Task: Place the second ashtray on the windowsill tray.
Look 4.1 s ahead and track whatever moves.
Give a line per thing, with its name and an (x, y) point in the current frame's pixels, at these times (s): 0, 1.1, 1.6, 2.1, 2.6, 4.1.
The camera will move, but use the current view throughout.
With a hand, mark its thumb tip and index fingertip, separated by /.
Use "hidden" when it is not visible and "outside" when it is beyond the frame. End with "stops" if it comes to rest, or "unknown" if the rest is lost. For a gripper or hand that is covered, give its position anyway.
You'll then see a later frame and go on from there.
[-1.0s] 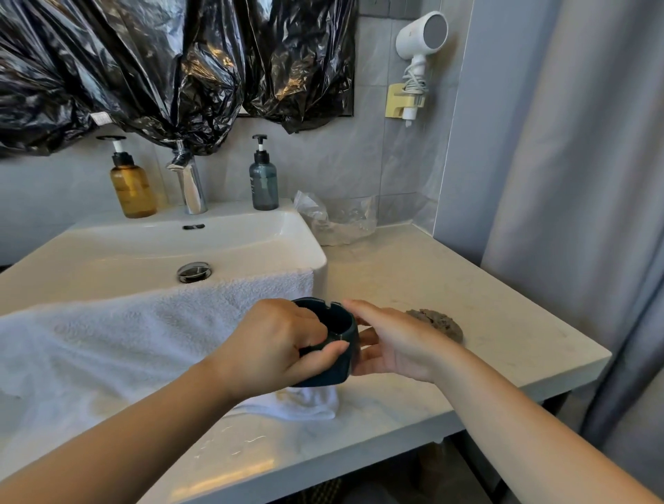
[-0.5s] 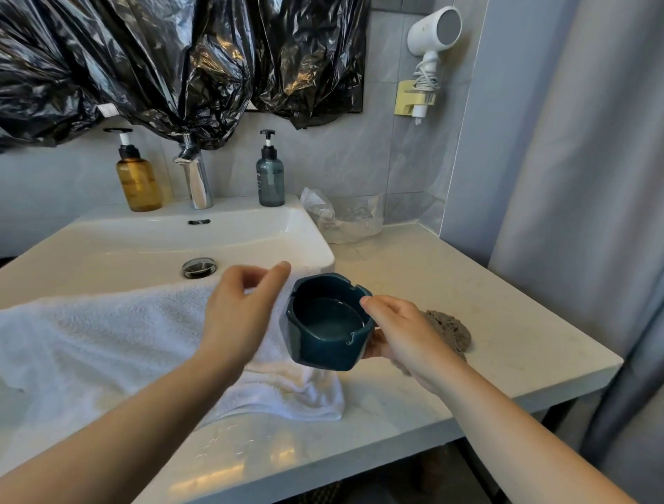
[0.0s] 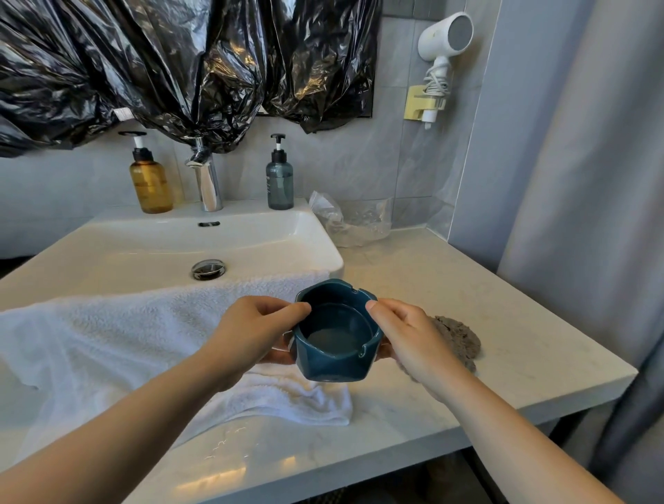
dark teal hexagonal ashtray: (335, 330) outside outside outside outside outside
left hand: (306, 304)/(311, 323) outside outside outside outside outside
right hand: (367, 302)/(351, 320) (128, 378)/(141, 395) outside outside outside outside

